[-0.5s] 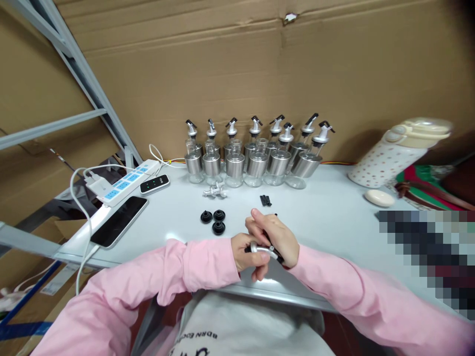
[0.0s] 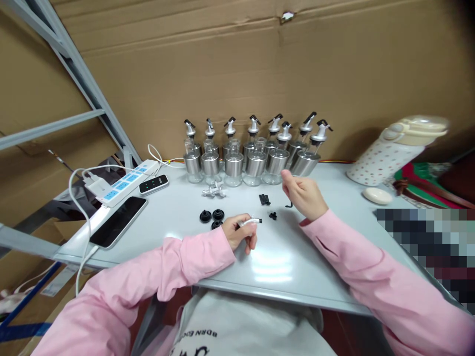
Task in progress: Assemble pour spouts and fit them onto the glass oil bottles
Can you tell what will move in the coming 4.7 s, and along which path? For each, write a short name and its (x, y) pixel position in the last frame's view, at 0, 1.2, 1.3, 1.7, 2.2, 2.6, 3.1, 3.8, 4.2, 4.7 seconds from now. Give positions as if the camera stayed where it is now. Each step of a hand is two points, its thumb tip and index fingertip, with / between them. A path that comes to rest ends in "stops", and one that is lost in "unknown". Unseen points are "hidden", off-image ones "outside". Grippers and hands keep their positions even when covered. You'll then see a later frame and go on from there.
black spout flip lever: (289, 205) (282, 198) (283, 197) (272, 202) (271, 202) (270, 202) (267, 202) hidden hidden hidden
right hand: (281, 172)/(291, 198) (285, 195)/(283, 197) (285, 196)/(283, 199) (277, 200)/(270, 201) (277, 202)/(268, 201) (276, 201)/(268, 200) (270, 204)/(264, 203) (266, 203)/(263, 204) (262, 205)/(264, 206) (265, 204)/(267, 206)

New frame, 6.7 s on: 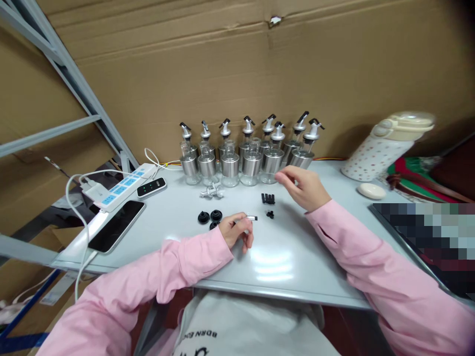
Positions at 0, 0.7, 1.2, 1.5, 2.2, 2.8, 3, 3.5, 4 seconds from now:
silver pour spout: (248, 219) (245, 220) (249, 225) (253, 228) (251, 229) (247, 223) (248, 223) (252, 234) (252, 234)
small black spout plug: (256, 218) (271, 211) (280, 207) (278, 214) (274, 216) stops
round black spout stopper: hidden hidden hidden hidden hidden (254, 227) (257, 224) (263, 233) (263, 236)
left hand: (252, 217)/(248, 229) (246, 211)/(247, 222) (254, 218)/(251, 224) (255, 225)/(254, 231) (250, 221)/(254, 229) (249, 219)/(243, 221) (248, 220)/(243, 224) (252, 239)/(247, 242) (245, 235)/(240, 238)
right hand: (275, 178)/(276, 185) (262, 194)/(266, 209) (279, 208)/(281, 211) (282, 213)/(277, 217) (283, 203)/(283, 204) (254, 231)/(258, 229) (259, 225)/(256, 224) (261, 234)/(261, 236) (261, 234)/(265, 243)

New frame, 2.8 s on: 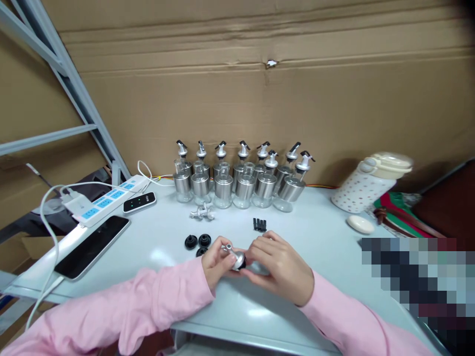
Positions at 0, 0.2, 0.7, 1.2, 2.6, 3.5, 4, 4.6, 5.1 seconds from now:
silver pour spout: (235, 258) (237, 259) (239, 274) (239, 277) (233, 278) (188, 209) (189, 214) stops
round black spout stopper: (243, 264) (245, 260) (251, 275) (250, 282) (242, 283) (233, 257) (211, 257) stops
left hand: (238, 254)/(232, 253) (237, 255)/(232, 257) (239, 281)/(234, 279) (231, 278)/(227, 274) (223, 274)/(219, 272) (187, 210)/(187, 208) (192, 228)/(194, 210) (215, 265)/(223, 250) (225, 344)/(249, 302)
right hand: (242, 268)/(247, 264) (248, 261)/(245, 259) (249, 276)/(250, 274) (248, 277)/(252, 286) (242, 290)/(243, 292) (249, 262)/(232, 257) (230, 279)/(217, 252) (230, 288)/(212, 266) (275, 175)/(284, 163)

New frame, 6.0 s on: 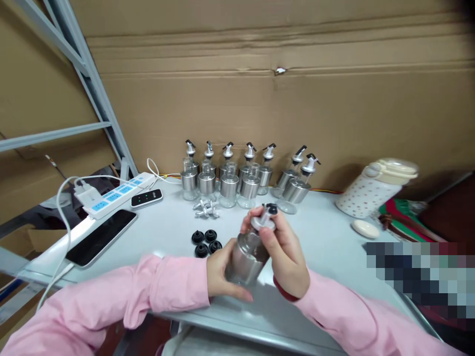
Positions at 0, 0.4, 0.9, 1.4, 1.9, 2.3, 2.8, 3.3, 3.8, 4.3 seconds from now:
glass oil bottle with steel sleeve: (247, 259) (247, 270) (253, 273) (250, 270) (290, 199) (279, 192) (272, 193) stops
silver pour spout: (264, 221) (257, 238) (261, 216) (278, 246) (373, 153) (306, 163) (286, 175) (253, 235) (249, 254) (241, 252)
black spout flip lever: (271, 209) (259, 225) (266, 195) (266, 228) (416, 127) (307, 152) (284, 168) (250, 224) (247, 241) (244, 242)
left hand: (253, 301)/(252, 238) (252, 306)/(258, 246) (252, 314)/(263, 257) (252, 315)/(261, 252) (245, 265)/(254, 253) (245, 263)/(255, 255) (246, 265)/(253, 256) (247, 266)/(249, 252) (248, 266)/(251, 263) (246, 265)/(245, 264)
right hand: (266, 227)/(255, 217) (257, 251)/(244, 233) (277, 221)/(254, 216) (268, 272)/(260, 243) (313, 184)/(352, 150) (289, 181)/(302, 164) (276, 190)/(281, 173) (251, 243)/(256, 233) (237, 269)/(257, 259) (242, 258)/(251, 261)

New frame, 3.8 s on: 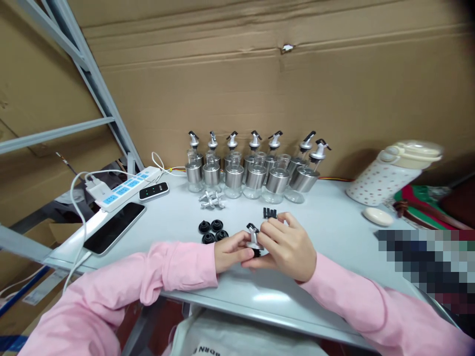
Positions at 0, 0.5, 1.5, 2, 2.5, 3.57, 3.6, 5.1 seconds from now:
silver pour spout: (255, 241) (246, 240) (248, 254) (248, 249) stops
black spout flip lever: (252, 228) (249, 230) (278, 221) (288, 218) (282, 215) hidden hidden hidden
left hand: (254, 252)/(257, 250) (252, 251)/(251, 251) (261, 273)/(256, 259) (260, 267)/(256, 257) stops
right hand: (243, 256)/(263, 246) (248, 245)/(257, 248) (288, 205)/(287, 208) (289, 208)/(285, 204) (289, 220)/(280, 219) (269, 218)/(265, 217) (269, 218)/(265, 216) (268, 213)/(269, 215)

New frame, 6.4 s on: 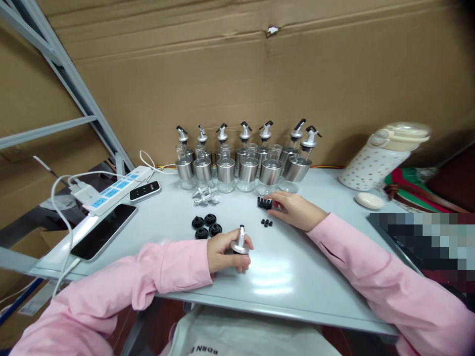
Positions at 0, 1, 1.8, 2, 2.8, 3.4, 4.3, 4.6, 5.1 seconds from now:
silver pour spout: (240, 243) (245, 255) (244, 255) (243, 255) (244, 246) (248, 255) (246, 263) (246, 242) (247, 245)
left hand: (252, 260)/(249, 250) (251, 276)/(247, 271) (253, 280)/(248, 267) (254, 283)/(247, 264) (247, 260)/(245, 261) (238, 256)/(255, 286) (232, 253)/(250, 292) (240, 249)/(253, 258) (235, 246)/(254, 263)
right hand: (268, 208)/(262, 201) (248, 239)/(249, 248) (250, 238)/(262, 248) (249, 238)/(262, 248) (254, 229)/(265, 243) (263, 244)/(262, 250) (266, 259)/(262, 253) (260, 228)/(259, 237) (261, 231)/(259, 237)

